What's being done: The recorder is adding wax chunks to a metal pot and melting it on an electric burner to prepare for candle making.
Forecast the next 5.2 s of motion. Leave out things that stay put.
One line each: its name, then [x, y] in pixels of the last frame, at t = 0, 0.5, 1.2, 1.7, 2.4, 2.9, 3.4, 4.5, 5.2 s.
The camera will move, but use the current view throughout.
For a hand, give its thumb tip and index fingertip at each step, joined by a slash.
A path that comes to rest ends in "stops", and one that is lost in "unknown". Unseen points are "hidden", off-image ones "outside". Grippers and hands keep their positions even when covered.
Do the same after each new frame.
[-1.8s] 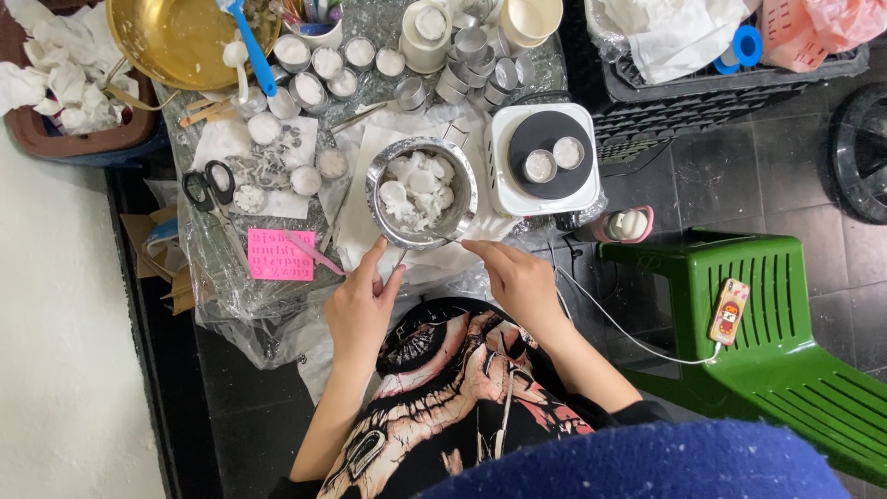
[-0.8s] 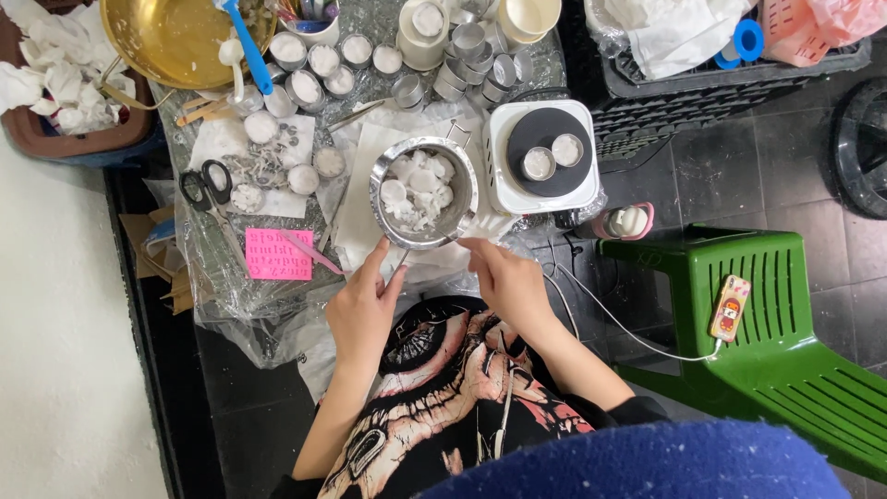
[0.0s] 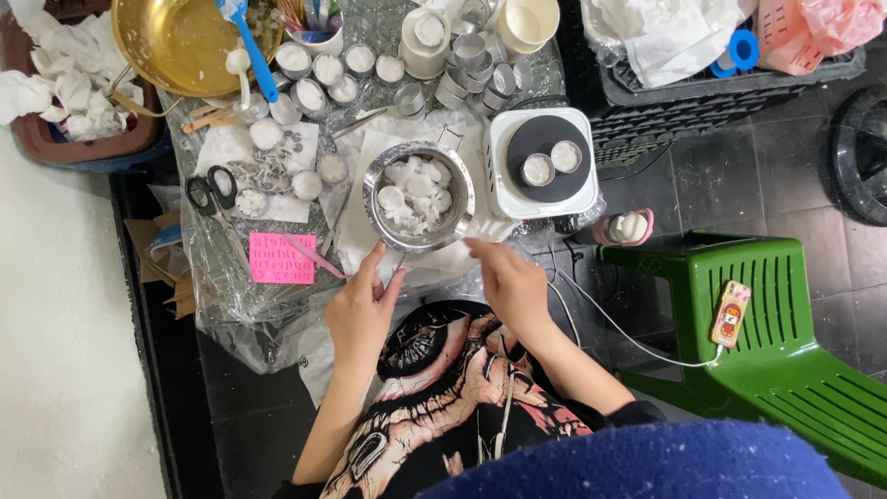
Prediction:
pink-handled metal pick: hidden hidden [611, 188] [610, 189] [603, 191] [593, 201] [581, 203] [583, 204] [588, 217]
right hand: [487, 249]/[476, 233] [521, 244]/[515, 230] [613, 182]/[600, 185] [610, 182]/[598, 185] [605, 183]/[592, 186] [596, 194]/[583, 194] [581, 197]/[570, 200] [581, 196]/[569, 198] [586, 212]/[588, 203]

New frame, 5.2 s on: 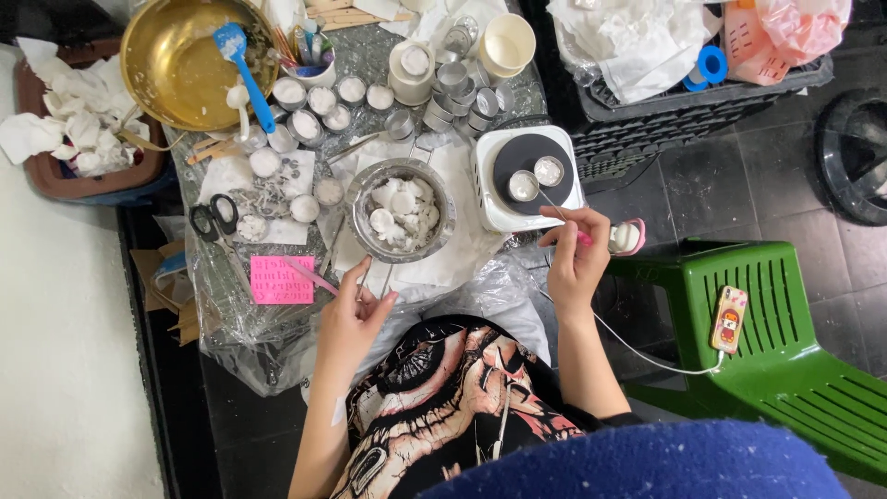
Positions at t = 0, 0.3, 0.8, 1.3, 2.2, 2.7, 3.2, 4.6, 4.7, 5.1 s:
pink-handled metal pick: [570, 225] [559, 233] [451, 245] [439, 240] [429, 228] [442, 218] [421, 218] [383, 236] stops
metal tweezers: [355, 147] [355, 147] [355, 147] [355, 147] [357, 148] [423, 201] [438, 223] [563, 208] [558, 205] [554, 204]
left hand: [394, 298]/[370, 260] [397, 302]/[373, 263] [416, 292]/[383, 249] [323, 267]/[306, 268] [325, 163]/[328, 155] [397, 214]/[387, 209] [406, 211]/[425, 205] [380, 246]/[384, 234] stops
right hand: [568, 220]/[569, 212] [554, 227]/[548, 224] [440, 240]/[432, 232] [437, 246]/[426, 227] [433, 239]/[418, 220] [429, 220]/[420, 210] [446, 217]/[427, 222] [546, 208]/[554, 199] [542, 205]/[553, 198] [536, 203]/[547, 197]

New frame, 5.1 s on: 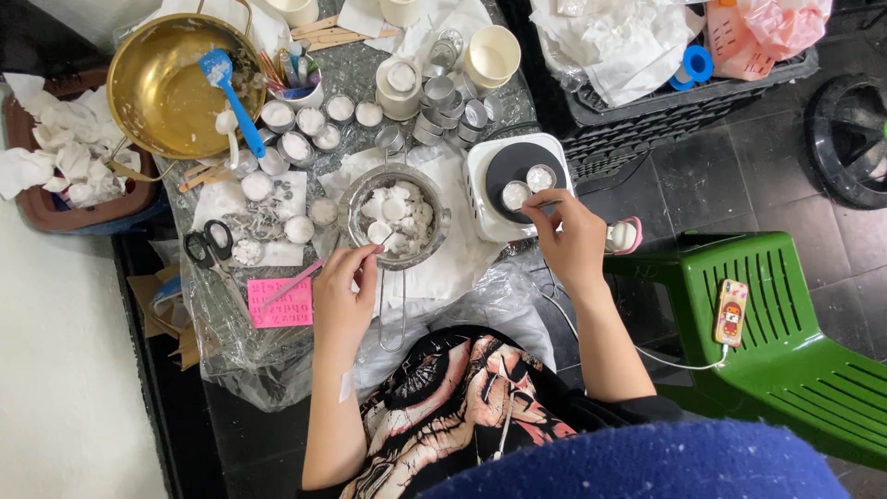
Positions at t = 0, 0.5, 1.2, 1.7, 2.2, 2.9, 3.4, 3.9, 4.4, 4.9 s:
pink-handled metal pick: [377, 248] [375, 250] [354, 256] [340, 252] [344, 254] [340, 257] [338, 260] stops
metal tweezers: [543, 207] [542, 207] [424, 193] [416, 184] [415, 182] [415, 178] [407, 178] [495, 30] [473, 54] [412, 89]
aluminum tealight cup: [516, 195] [515, 196] [404, 226] [402, 215] [398, 212] [400, 205] [398, 215] [423, 153] [450, 84] [426, 99]
left hand: [374, 259]/[377, 246] [373, 259]/[376, 246] [358, 256]/[360, 246] [341, 250]/[345, 240] [349, 248]/[347, 245] [344, 258]/[342, 246] [347, 260]/[346, 249] stops
right hand: [526, 207]/[536, 201] [525, 206]/[532, 204] [420, 191]/[425, 187] [413, 173]/[414, 179] [412, 173]/[411, 180] [416, 164]/[417, 177] [403, 173]/[404, 177] [479, 36]/[488, 33] [464, 53]/[472, 49] [402, 111]/[410, 101]

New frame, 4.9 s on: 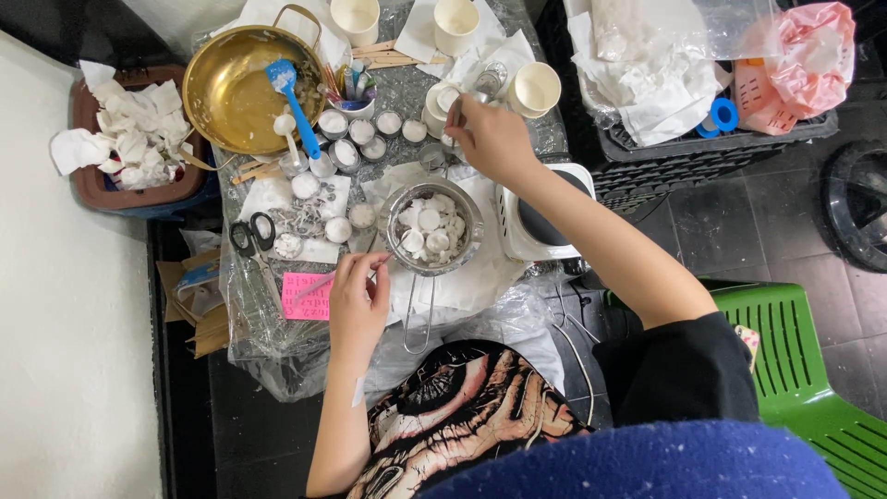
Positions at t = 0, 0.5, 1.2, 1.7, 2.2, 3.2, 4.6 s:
metal tweezers: [464, 111] [472, 132] [603, 182] [603, 208] [597, 209] [461, 192] [459, 186]
aluminum tealight cup: [472, 122] [447, 134] [435, 130] stops
aluminum tealight cup: [570, 202] [570, 202] [570, 202] [570, 202] [573, 203] [459, 225] [440, 210]
right hand: [449, 130]/[458, 121] [460, 141]/[464, 131] [585, 189]/[596, 178] [581, 211]/[589, 201] [580, 213]/[587, 207] [453, 205]/[459, 200] [455, 171]/[453, 181]

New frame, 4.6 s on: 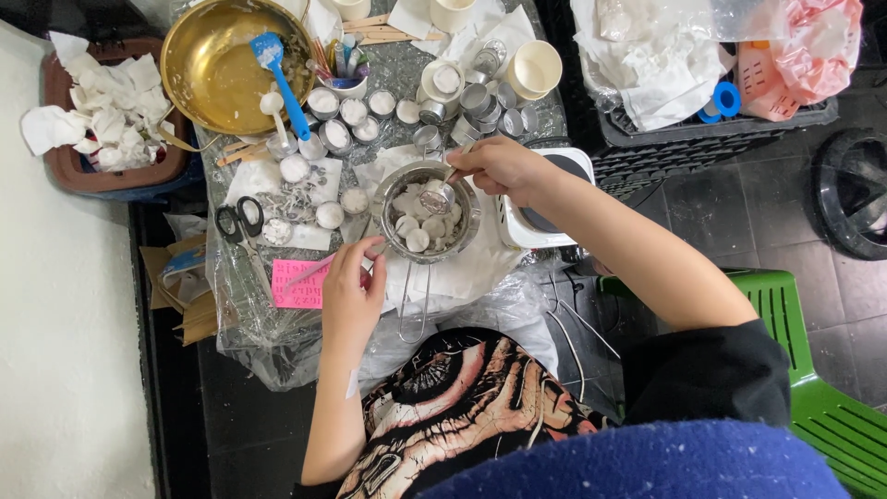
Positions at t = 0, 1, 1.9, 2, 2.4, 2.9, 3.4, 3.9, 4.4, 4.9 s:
pink-handled metal pick: [377, 258] [381, 260] [372, 274] [372, 273] [373, 271] [378, 264] [380, 266] [378, 266] [353, 247] [334, 248]
metal tweezers: [456, 172] [456, 170] [444, 235] [445, 235] [460, 201] [456, 199] [502, 89] [456, 100] [424, 181] [394, 261]
aluminum tealight cup: [437, 197] [438, 197] [427, 214] [431, 214] [433, 222] [428, 214] [479, 123] [447, 120] stops
left hand: [383, 260]/[380, 241] [388, 261]/[381, 249] [389, 262]/[384, 254] [390, 262]/[385, 254] [391, 262]/[386, 258] [391, 262]/[387, 259] [392, 263]/[388, 260] [391, 264]/[386, 260] [369, 263]/[375, 266] [383, 257]/[362, 266]
right hand: [452, 157]/[450, 167] [454, 156]/[457, 173] [455, 247]/[441, 243] [459, 243]/[444, 242] [446, 215]/[455, 211] [459, 186]/[456, 198] [486, 96]/[500, 89] [444, 114]/[454, 106] [463, 211]/[467, 205] [407, 282]/[401, 270]

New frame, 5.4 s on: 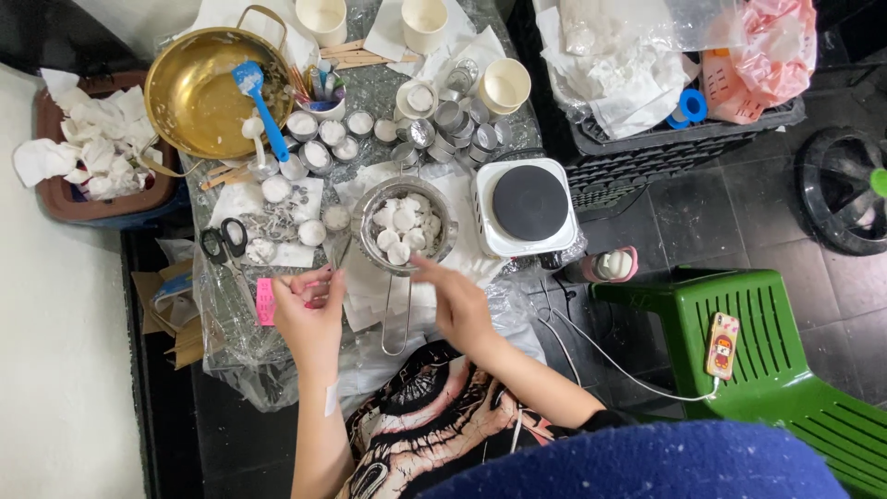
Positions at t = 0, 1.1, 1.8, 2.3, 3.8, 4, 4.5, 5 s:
steel melting pot with wire handle: [405, 226] [418, 221] [541, 196] [544, 188] [556, 181] stops
pink-handled metal pick: [302, 287] [339, 259] [365, 261] [385, 258] [449, 243] [472, 243] [489, 261] [516, 264]
left hand: [339, 272]/[310, 285] [356, 268]/[348, 277] [372, 272]/[375, 280] [393, 275]/[384, 258] [444, 257]/[452, 262] [467, 264]/[476, 271] [491, 275]/[493, 289] [515, 280]/[511, 288]
right hand: [436, 290]/[414, 280] [435, 326]/[426, 322] [569, 295]/[557, 292] [613, 261]/[626, 229] [519, 233]/[521, 217] [490, 256]/[489, 239] [503, 255]/[501, 249] [530, 254]/[532, 251]

